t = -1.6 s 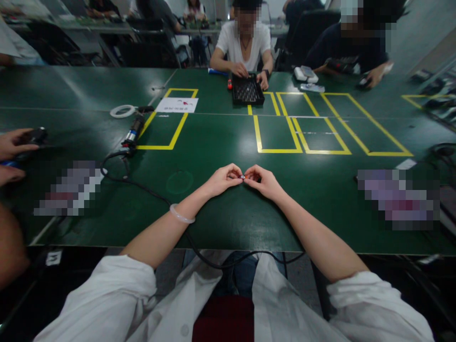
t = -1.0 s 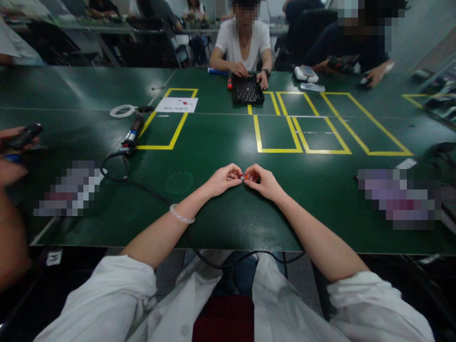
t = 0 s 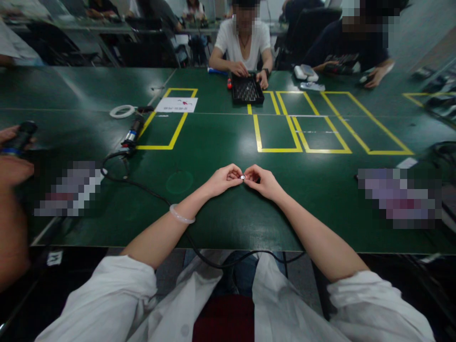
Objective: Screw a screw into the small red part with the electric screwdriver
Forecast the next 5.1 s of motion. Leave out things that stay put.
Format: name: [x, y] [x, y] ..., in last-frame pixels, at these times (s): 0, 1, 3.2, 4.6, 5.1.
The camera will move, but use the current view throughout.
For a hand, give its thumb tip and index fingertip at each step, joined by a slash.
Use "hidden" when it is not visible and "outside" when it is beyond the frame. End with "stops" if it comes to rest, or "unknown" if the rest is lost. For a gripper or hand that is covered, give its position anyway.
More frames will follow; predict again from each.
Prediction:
black and blue corded electric screwdriver: [133, 134] [133, 134] hidden [242, 161] [239, 160]

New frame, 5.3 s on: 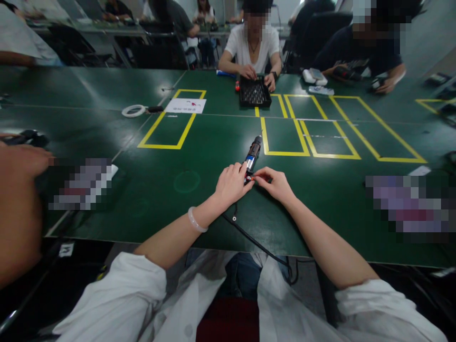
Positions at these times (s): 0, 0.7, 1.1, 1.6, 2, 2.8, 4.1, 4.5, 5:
black and blue corded electric screwdriver: [249, 162] [242, 159] [193, 148] [146, 135] [144, 137] stops
left hand: [252, 180]/[247, 166] [236, 179]/[235, 159] [193, 163]/[186, 147] [150, 154]/[137, 144] [147, 154]/[136, 147] [145, 146]/[137, 141] [251, 172]/[251, 175] [254, 180]/[251, 175] [252, 181]/[250, 175]
right hand: [256, 179]/[254, 178] [253, 181]/[251, 180] [253, 179]/[260, 186] [254, 178]/[266, 186] [252, 179]/[264, 188] [251, 179]/[262, 189] [253, 181]/[254, 176] stops

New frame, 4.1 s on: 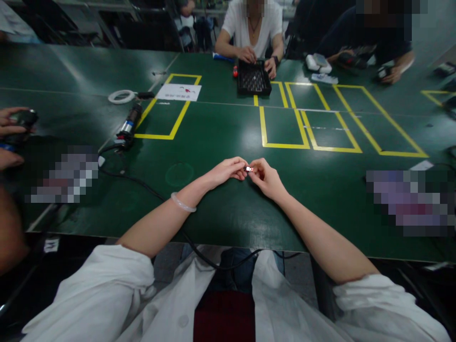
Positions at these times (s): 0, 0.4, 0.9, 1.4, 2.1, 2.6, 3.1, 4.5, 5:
black and blue corded electric screwdriver: [128, 125] [128, 125] [128, 125] [128, 125] [128, 125] [128, 122] [134, 127] [245, 154] [245, 154]
left hand: [247, 165]/[247, 168] [249, 173]/[247, 168] [248, 174]/[246, 168] [246, 177]/[246, 167] [242, 162]/[243, 162] [161, 138]/[143, 123] [153, 142]/[137, 139] [243, 177]/[240, 157] [246, 174]/[238, 153]

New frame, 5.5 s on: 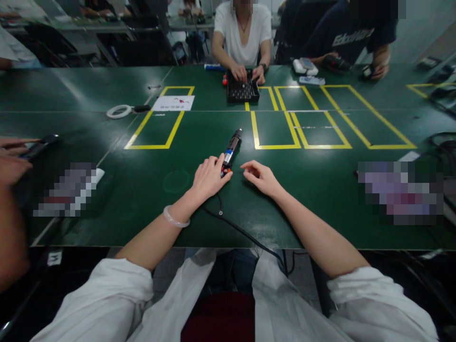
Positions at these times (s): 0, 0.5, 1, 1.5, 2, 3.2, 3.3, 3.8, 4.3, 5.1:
black and blue corded electric screwdriver: [229, 157] [167, 143] [131, 136] stops
left hand: [230, 173]/[223, 155] [172, 156]/[160, 148] [138, 150]/[124, 144] [133, 145]/[120, 146] [197, 143]/[201, 144] [241, 177]/[239, 175] [241, 177]/[239, 174] stops

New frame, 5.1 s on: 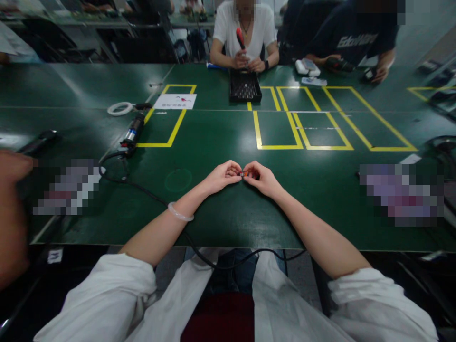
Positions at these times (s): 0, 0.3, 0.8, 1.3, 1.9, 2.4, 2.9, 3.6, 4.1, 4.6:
left hand: [242, 180]/[241, 172] [242, 180]/[241, 172] [243, 179]/[242, 173] [243, 177]/[241, 172] [242, 180]/[241, 172] [243, 176]/[241, 173] [243, 176]/[241, 172] [236, 164]/[239, 168] [185, 146]/[181, 139] unknown

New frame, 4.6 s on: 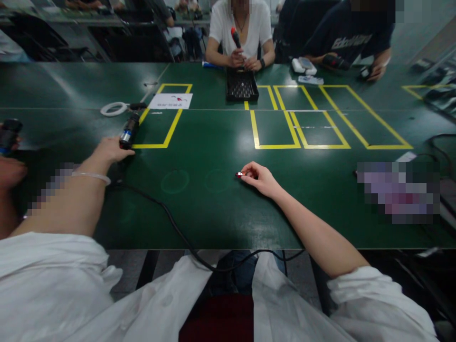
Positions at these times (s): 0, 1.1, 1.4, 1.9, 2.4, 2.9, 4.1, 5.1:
black and blue corded electric screwdriver: hidden [233, 156] [235, 159] [234, 158] [233, 158] [231, 157] [135, 133] [135, 131]

